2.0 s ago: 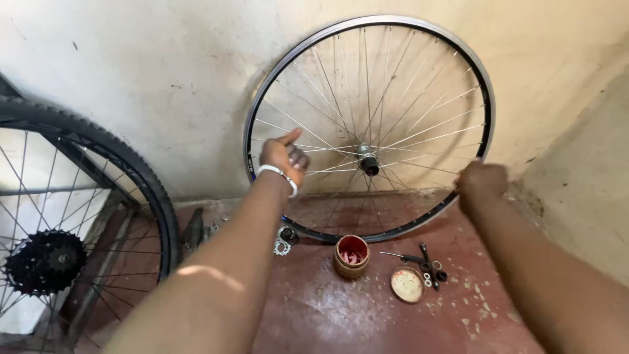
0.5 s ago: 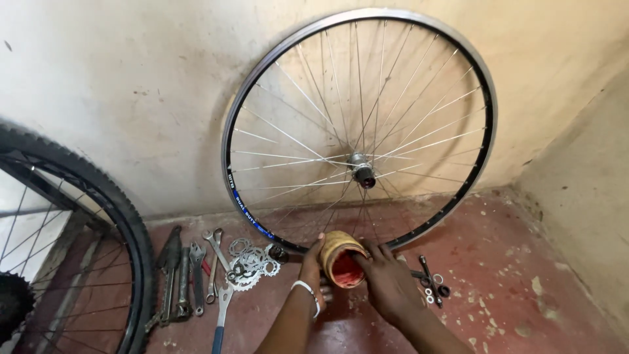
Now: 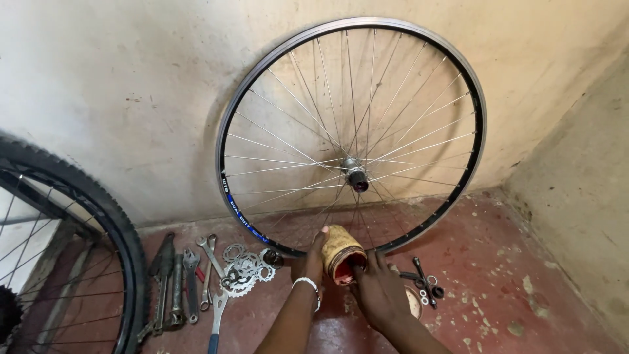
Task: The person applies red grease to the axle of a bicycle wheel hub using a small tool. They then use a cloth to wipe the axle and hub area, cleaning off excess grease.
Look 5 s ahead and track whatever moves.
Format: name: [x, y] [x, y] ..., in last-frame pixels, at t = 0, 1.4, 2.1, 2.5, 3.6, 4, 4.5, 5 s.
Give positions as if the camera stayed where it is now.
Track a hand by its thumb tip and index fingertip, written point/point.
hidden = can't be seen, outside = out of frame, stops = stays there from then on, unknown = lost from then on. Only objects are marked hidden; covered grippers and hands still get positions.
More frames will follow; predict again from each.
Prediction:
tan jar of red grease: [343, 256] [351, 296] stops
small steel ball bearings: hidden hidden [341, 247] [340, 239] [343, 235] [341, 239] [345, 237] hidden
left hand: [325, 229]/[322, 255] [312, 228]/[324, 227] [346, 224]/[349, 204] [320, 205]/[350, 192] [318, 207]/[358, 196] [316, 207]/[356, 196] [317, 207]/[355, 196] [309, 210]/[323, 217]
right hand: [352, 287]/[358, 272] [349, 312]/[361, 279] [379, 249]/[389, 235] [370, 250]/[370, 230] [344, 245]/[345, 235] [346, 247]/[347, 239] [350, 247]/[353, 235] [370, 213]/[369, 201]

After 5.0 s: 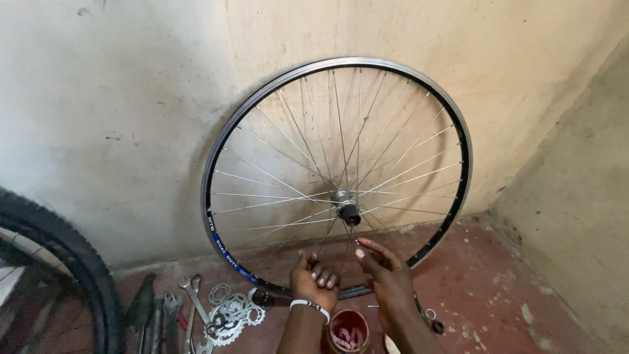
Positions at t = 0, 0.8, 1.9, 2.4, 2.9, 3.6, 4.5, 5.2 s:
left hand: [296, 251]/[311, 258] [313, 231]/[326, 235] [339, 232]/[343, 231] [337, 232]/[342, 236] [306, 227]/[316, 220] [299, 228]/[323, 219] [322, 237]/[331, 250] [326, 236]/[337, 241]
right hand: [359, 256]/[358, 243] [353, 253]/[350, 225] [347, 256]/[351, 228] [347, 250]/[348, 227] [353, 257]/[348, 247] [342, 273]/[335, 257] [356, 258]/[358, 229] [359, 272]/[356, 227]

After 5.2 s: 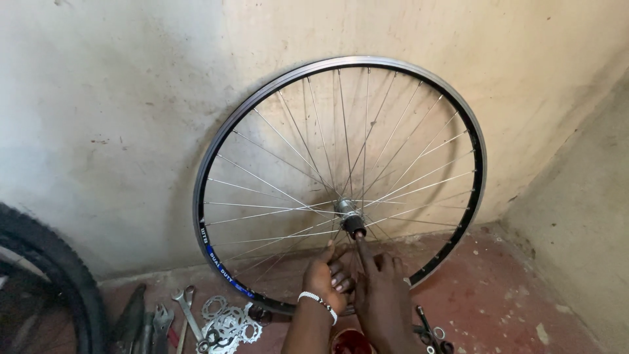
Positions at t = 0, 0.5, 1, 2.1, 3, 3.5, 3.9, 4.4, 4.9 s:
tan jar of red grease: [351, 344] [351, 344] [351, 344] [351, 344] [351, 344] [351, 344] outside [432, 240] hidden
left hand: [328, 243]/[341, 249] [310, 244]/[326, 233] [305, 241]/[331, 236] [335, 231]/[349, 238] [342, 230]/[346, 241] [292, 247]/[307, 254] [325, 341]/outside [336, 187]/[351, 261] outside/[319, 86]
right hand: [364, 283]/[361, 234] [354, 291]/[350, 271] [357, 299]/[336, 272] [361, 256]/[360, 234] [352, 264]/[351, 239] [364, 298]/[357, 289] outside/[376, 329] [438, 251]/[468, 190] unknown

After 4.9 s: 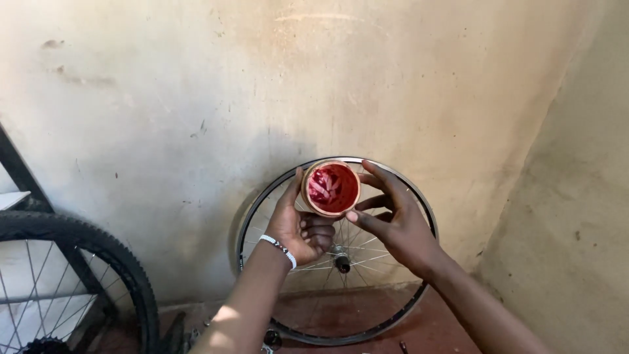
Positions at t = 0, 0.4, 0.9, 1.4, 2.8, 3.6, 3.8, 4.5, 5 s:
tan jar of red grease: [330, 188] [325, 196] [322, 200] [326, 221] [343, 232] [333, 240] [334, 238] [344, 301] outside
left hand: [294, 164]/[305, 212] [295, 173]/[300, 220] [296, 174]/[296, 221] [304, 196]/[308, 232] [339, 210]/[336, 239] [309, 214]/[334, 258] [308, 212]/[336, 257] [332, 282]/[343, 320] outside
right hand: [348, 218]/[365, 162] [345, 224]/[359, 169] [345, 227]/[354, 182] [360, 261]/[346, 219] [347, 276]/[351, 282] [363, 248]/[366, 232] [363, 249]/[366, 235] [361, 293]/[366, 270] [363, 350]/[364, 335]

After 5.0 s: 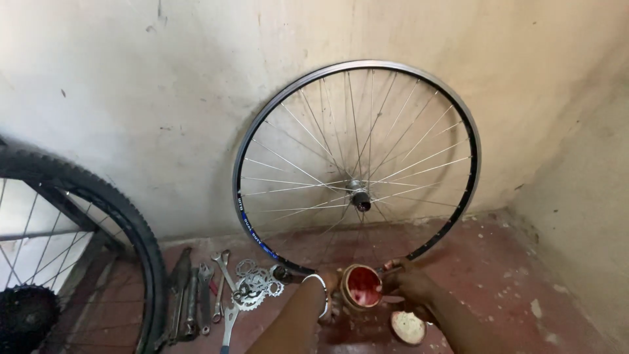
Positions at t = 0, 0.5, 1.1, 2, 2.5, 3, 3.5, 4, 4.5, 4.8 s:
tan jar of red grease: [360, 287] [344, 295] [356, 304] stops
small steel ball bearings: hidden hidden [335, 277] [368, 246] [372, 235] [371, 236] [371, 239] [366, 249] stops
left hand: [352, 283]/[346, 295] [319, 290]/[325, 305] [321, 234]/[334, 249] [379, 233]/[384, 191] [372, 198]/[382, 190] [333, 199]/[381, 185] [328, 202]/[382, 187] [338, 212]/[376, 198] [339, 213]/[371, 209] [341, 214]/[372, 208]
right hand: [384, 285]/[386, 268] [380, 299]/[388, 292] [390, 262]/[399, 252] [422, 216]/[422, 195] [398, 234]/[396, 203] [394, 246]/[382, 222] [392, 243]/[380, 226] [396, 223]/[395, 214] [387, 212]/[392, 206] [389, 216]/[395, 208]

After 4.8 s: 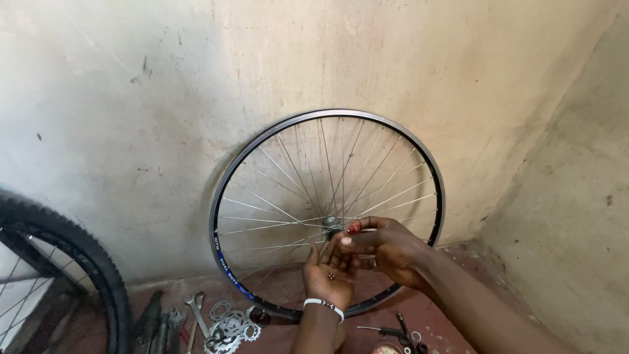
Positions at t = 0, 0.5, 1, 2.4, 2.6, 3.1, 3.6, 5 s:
bicycle wheel without tire: [327, 215] [327, 215] [319, 210] [319, 208] [319, 207] [317, 207] [318, 207] [322, 204]
left hand: [311, 242]/[338, 235] [303, 246]/[315, 262] [304, 232]/[308, 232] [323, 222]/[315, 227] [323, 221]/[314, 225] [321, 222]/[312, 225] [322, 221]/[314, 226] [314, 220]/[306, 228]
right hand: [347, 241]/[352, 233] [371, 256]/[370, 245] [352, 268]/[349, 257] [340, 268]/[335, 250] [341, 269]/[333, 242] [330, 270]/[332, 239] [324, 265]/[329, 244] [334, 259]/[334, 246]

